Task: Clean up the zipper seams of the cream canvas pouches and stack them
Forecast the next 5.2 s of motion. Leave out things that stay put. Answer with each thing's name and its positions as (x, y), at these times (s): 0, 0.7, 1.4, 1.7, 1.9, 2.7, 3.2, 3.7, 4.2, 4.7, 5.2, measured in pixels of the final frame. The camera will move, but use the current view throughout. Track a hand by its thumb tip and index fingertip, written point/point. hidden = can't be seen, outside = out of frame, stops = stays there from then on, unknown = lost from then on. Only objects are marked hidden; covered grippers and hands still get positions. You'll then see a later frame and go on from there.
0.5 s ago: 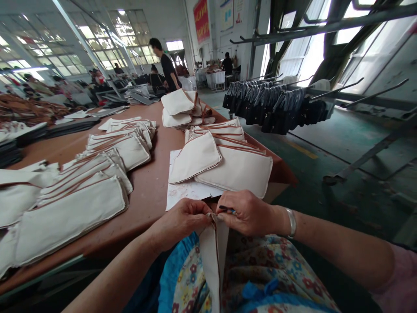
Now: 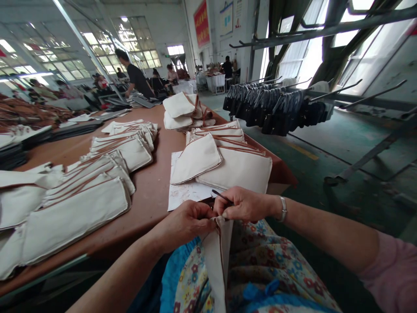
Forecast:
cream canvas pouch: (217, 256) (219, 261) (216, 270) (216, 263) (221, 266) (229, 268) (229, 269) (227, 269) (223, 265) (195, 235) (163, 86)
red-handled metal pick tool: (228, 201) (227, 209) (242, 213) (231, 212) (233, 215) (235, 219) (233, 222) (232, 218) (227, 220) (185, 206) (199, 98)
left hand: (217, 225)/(216, 232) (209, 223)/(210, 230) (219, 230)/(210, 245) (220, 233)/(212, 247) (223, 236)/(211, 250) (203, 242)/(208, 240) (200, 241)/(205, 247) (197, 248)/(202, 246) (212, 236)/(203, 250) (148, 228)/(157, 217) (184, 169)/(184, 162)
right hand: (225, 216)/(222, 217) (220, 221)/(219, 223) (226, 219)/(224, 225) (219, 233)/(226, 234) (224, 243)/(228, 239) (220, 238)/(213, 239) (212, 239)/(213, 248) (220, 240)/(219, 242) (217, 247)/(226, 242) (180, 238)/(183, 223) (188, 80)/(187, 85)

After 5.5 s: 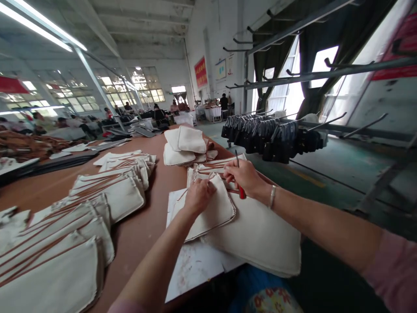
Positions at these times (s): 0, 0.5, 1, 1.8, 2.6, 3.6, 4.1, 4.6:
cream canvas pouch: (210, 210) (201, 221) outside outside outside outside outside outside
red-handled metal pick tool: (239, 177) (243, 210) outside outside outside outside outside outside
left hand: (213, 188)/(210, 182) (203, 200)/(197, 200) unknown
right hand: (225, 169)/(225, 170) (232, 202)/(231, 200) outside outside outside outside outside outside

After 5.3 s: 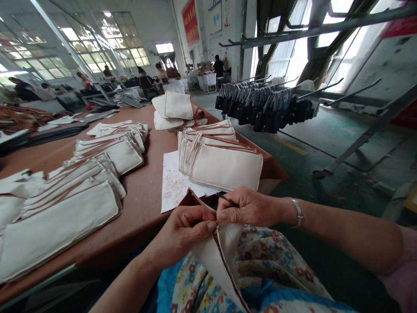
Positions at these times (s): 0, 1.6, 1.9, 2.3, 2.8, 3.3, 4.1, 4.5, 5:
cream canvas pouch: (218, 250) (220, 222) (206, 238) (201, 254) (209, 257) (213, 252) stops
red-handled metal pick tool: (233, 204) (243, 196) (225, 184) (226, 201) (218, 204) (227, 205) (227, 205) (224, 203) (222, 200)
right hand: (219, 220)/(230, 225) (225, 205)/(225, 209) (206, 210)/(197, 195) (209, 211)/(210, 210) (210, 225)/(208, 215) (211, 216)/(212, 215) (210, 208)/(211, 214) (216, 220)/(214, 218) (212, 222)/(213, 213)

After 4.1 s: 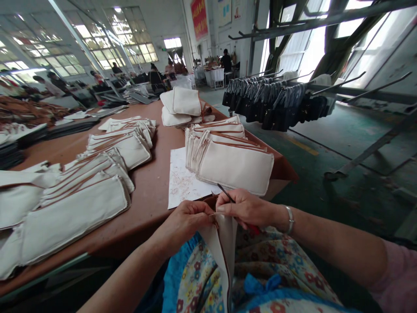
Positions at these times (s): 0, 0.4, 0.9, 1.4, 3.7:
cream canvas pouch: (222, 252) (221, 252) (224, 254) (222, 252) (157, 70)
red-handled metal pick tool: (237, 206) (234, 203) (232, 200) (234, 220) (193, 89)
left hand: (213, 221)/(216, 225) (215, 220)/(217, 225) (217, 222)/(217, 228) (212, 204)/(217, 225) (178, 193)/(177, 182)
right hand: (219, 208)/(220, 214) (225, 221)/(223, 218) (221, 222)/(222, 213) (227, 224)/(221, 226) (181, 74)/(185, 79)

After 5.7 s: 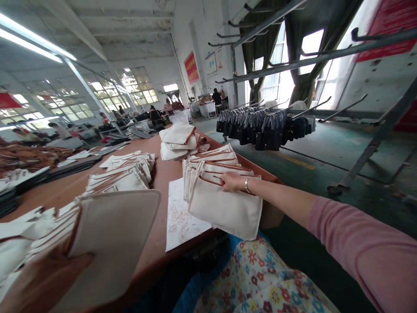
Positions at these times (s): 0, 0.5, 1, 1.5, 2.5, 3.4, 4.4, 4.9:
cream canvas pouch: hidden (192, 287) (205, 295) (222, 310) (224, 312) (228, 307) outside outside
cream canvas pouch: (225, 209) (202, 199) stops
red-handled metal pick tool: (225, 181) (192, 193) (224, 230) (232, 241) (235, 247) (239, 242) (236, 242) (237, 235)
right hand: (222, 189)/(223, 187) (184, 206)/(171, 207) (216, 256)/(218, 251) (220, 261)/(226, 263) (224, 262)/(223, 269) (227, 259)/(234, 266) (234, 253)/(234, 252) (225, 270)/(226, 260)

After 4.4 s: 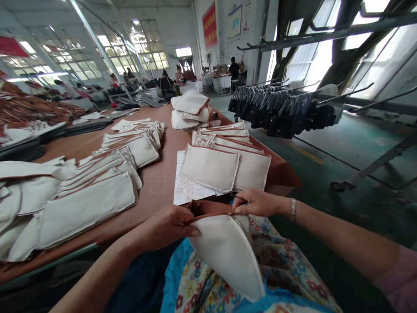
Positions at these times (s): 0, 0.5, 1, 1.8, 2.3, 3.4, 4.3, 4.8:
cream canvas pouch: (228, 248) (219, 260) (212, 257) (230, 246) (234, 245) (233, 249) stops
red-handled metal pick tool: (238, 204) (242, 197) (225, 196) (238, 201) (239, 201) (245, 221) (249, 204) (243, 199)
left hand: (203, 232)/(190, 237) (196, 244)/(192, 241) (224, 231)/(217, 221) (225, 217)/(223, 222) (225, 219)/(226, 224) (231, 218)/(224, 229) (224, 204)/(223, 226) (221, 199)/(227, 219)
right hand: (235, 212)/(235, 213) (228, 220)/(228, 216) (219, 218)/(207, 204) (227, 211)/(229, 215) (227, 215)/(230, 212) (240, 224)/(234, 227) (234, 221)/(242, 223) (232, 207)/(236, 209)

